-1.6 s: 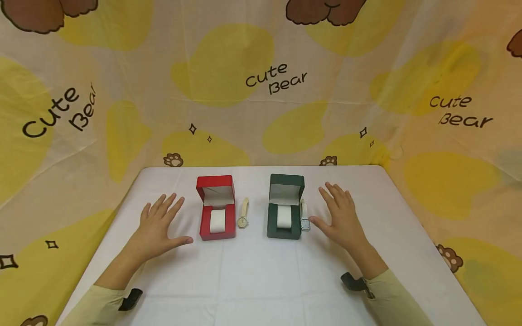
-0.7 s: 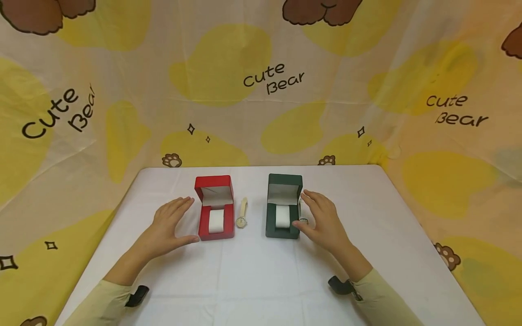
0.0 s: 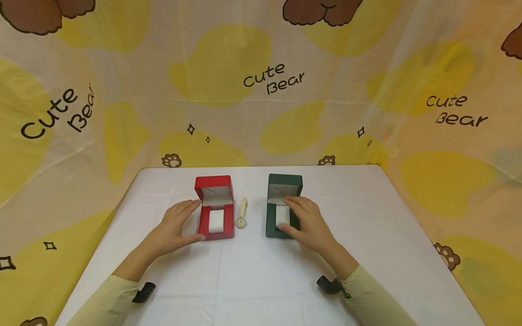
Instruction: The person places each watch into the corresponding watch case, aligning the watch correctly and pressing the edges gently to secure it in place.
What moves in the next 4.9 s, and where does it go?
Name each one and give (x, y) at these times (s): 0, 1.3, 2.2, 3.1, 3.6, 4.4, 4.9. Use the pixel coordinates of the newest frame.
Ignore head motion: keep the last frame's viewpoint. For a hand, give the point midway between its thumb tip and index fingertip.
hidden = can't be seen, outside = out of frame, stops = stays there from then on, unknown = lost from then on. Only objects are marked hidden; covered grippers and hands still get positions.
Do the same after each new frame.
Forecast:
left hand: (199, 221) (207, 219) stops
right hand: (279, 214) (254, 219) (243, 221) stops

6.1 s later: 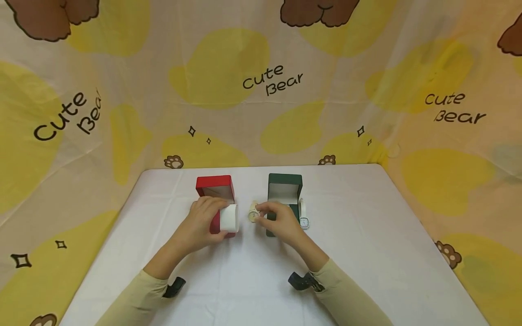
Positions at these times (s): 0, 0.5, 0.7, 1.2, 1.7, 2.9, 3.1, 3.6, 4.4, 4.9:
round gold watch with cream strap: (253, 216) (261, 216) (265, 215) (265, 215) (263, 217) (261, 219) (260, 219) (256, 216) (252, 210) (251, 210)
white watch pillow: (229, 218) (239, 218) (244, 220) (250, 222) (253, 224) (254, 224) (254, 224) (251, 221) (248, 215) (248, 215)
left hand: (224, 219) (233, 220) (238, 222) (245, 225) (248, 226) (249, 225) (250, 225) (246, 223) (241, 217) (242, 217)
right hand: (252, 216) (260, 215) (263, 215) (265, 214) (263, 216) (261, 218) (260, 219) (259, 221) (255, 225) (256, 225)

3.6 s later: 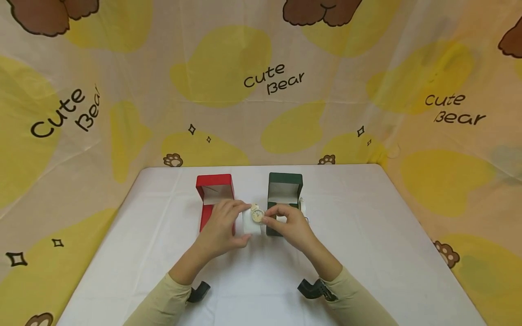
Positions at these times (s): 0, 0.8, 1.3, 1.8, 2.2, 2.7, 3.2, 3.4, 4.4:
round gold watch with cream strap: (257, 216) (253, 209) stops

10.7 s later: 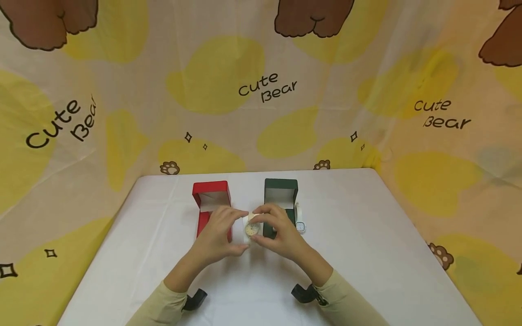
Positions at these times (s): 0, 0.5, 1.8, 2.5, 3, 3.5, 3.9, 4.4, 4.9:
round gold watch with cream strap: (251, 229) (252, 229) (248, 225) (233, 217) (219, 216) (215, 216) stops
white watch pillow: (252, 227) (252, 228) (248, 226) (234, 219) (220, 219) (216, 219) stops
left hand: (245, 231) (245, 230) (241, 227) (226, 221) (212, 220) (208, 221) stops
right hand: (247, 231) (248, 230) (252, 225) (238, 220) (223, 218) (218, 219) (216, 218) stops

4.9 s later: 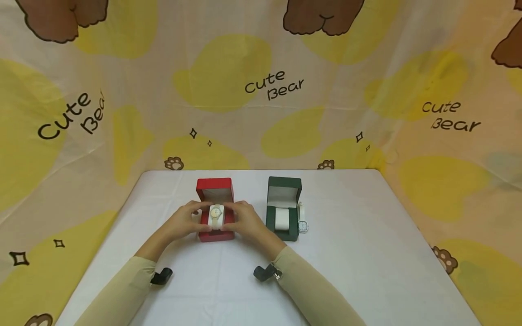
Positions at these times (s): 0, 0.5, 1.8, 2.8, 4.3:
left hand: (209, 217) (209, 218) (210, 219) (209, 220) (196, 215)
right hand: (218, 217) (218, 218) (218, 218) (218, 219) (228, 208)

